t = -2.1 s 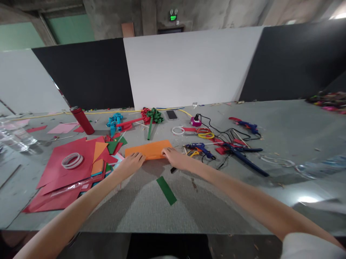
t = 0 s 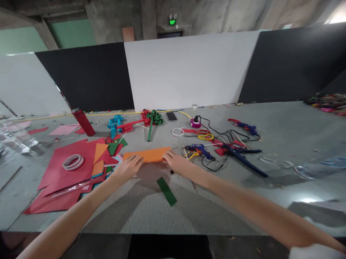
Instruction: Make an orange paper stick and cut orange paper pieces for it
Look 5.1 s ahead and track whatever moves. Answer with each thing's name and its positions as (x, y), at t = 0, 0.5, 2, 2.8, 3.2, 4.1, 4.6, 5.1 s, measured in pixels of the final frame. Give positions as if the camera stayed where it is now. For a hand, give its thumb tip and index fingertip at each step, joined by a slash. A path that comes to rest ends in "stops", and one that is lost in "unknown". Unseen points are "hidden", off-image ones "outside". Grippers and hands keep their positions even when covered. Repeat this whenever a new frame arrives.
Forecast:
orange paper sheet: (149, 155) (150, 156) (149, 156) (147, 157) (148, 157) (150, 128) (149, 148) (150, 155)
thin white rod: (112, 165) (114, 163) (112, 164) (112, 164) (111, 165) (115, 126) (148, 161) (150, 169)
left hand: (136, 164)/(142, 161) (138, 164)/(143, 162) (139, 165)/(143, 164) (140, 164)/(144, 163) (141, 165)/(144, 164) (145, 131)/(147, 129) (148, 162)/(146, 159) (143, 175)/(146, 168)
right hand: (164, 162)/(162, 162) (164, 162)/(163, 162) (162, 165)/(162, 163) (164, 163)/(163, 163) (165, 162)/(162, 163) (161, 130)/(160, 129) (160, 162)/(158, 157) (163, 174)/(158, 166)

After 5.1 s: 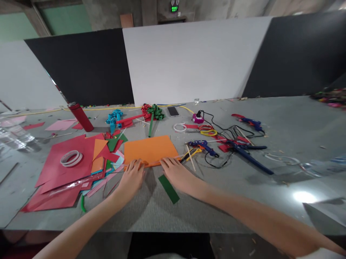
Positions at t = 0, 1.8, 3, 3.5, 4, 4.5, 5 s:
orange paper sheet: (151, 151) (149, 153) (149, 153) (148, 151) (148, 152) (149, 161) (158, 176)
thin white rod: (151, 165) (154, 170) (149, 168) (165, 147) (171, 149) (171, 149) hidden
left hand: (144, 171)/(147, 165) (146, 170)/(147, 167) (144, 169)/(145, 171) (140, 164)/(140, 166) (138, 165)/(138, 165) (124, 175)/(123, 176) (113, 166)/(112, 166)
right hand: (164, 170)/(159, 162) (164, 165)/(160, 166) (156, 167)/(152, 167) (170, 148)/(170, 150) (173, 155)/(172, 157) (181, 162)/(180, 166) (219, 151)/(215, 149)

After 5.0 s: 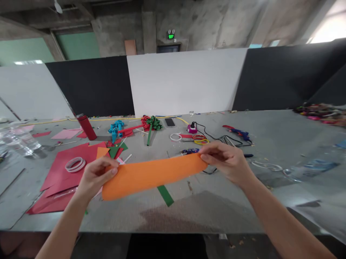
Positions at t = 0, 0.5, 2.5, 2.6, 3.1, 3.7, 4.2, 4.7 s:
orange paper sheet: (154, 176) (162, 173) (167, 172) (166, 172) (163, 172) (159, 154) (157, 175) (157, 191)
left hand: (117, 167)/(115, 167) (133, 154)/(136, 151) unknown
right hand: (201, 155)/(200, 154) (194, 152)/(189, 149) (191, 151)/(191, 153) (193, 150)/(191, 154) (194, 153)/(191, 156) (198, 143)/(195, 139) (198, 194)/(193, 197) (193, 200)/(196, 211)

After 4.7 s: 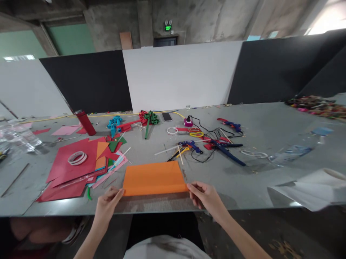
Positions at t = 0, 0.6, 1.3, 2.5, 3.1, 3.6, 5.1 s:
orange paper sheet: (155, 178) (153, 186) (154, 189) (155, 203) (155, 205) (158, 206) (158, 202)
left hand: (125, 190)/(120, 202) (120, 190)/(118, 200) (119, 198)/(115, 212) (120, 227)/(125, 229) (120, 232)/(126, 225) (122, 225)/(127, 220) (117, 220)/(127, 216)
right hand: (187, 184)/(189, 194) (189, 190)/(190, 196) (194, 199)/(190, 199) (194, 205)/(188, 205) (193, 217)/(186, 212) (199, 211)/(194, 211) (199, 205)/(192, 202)

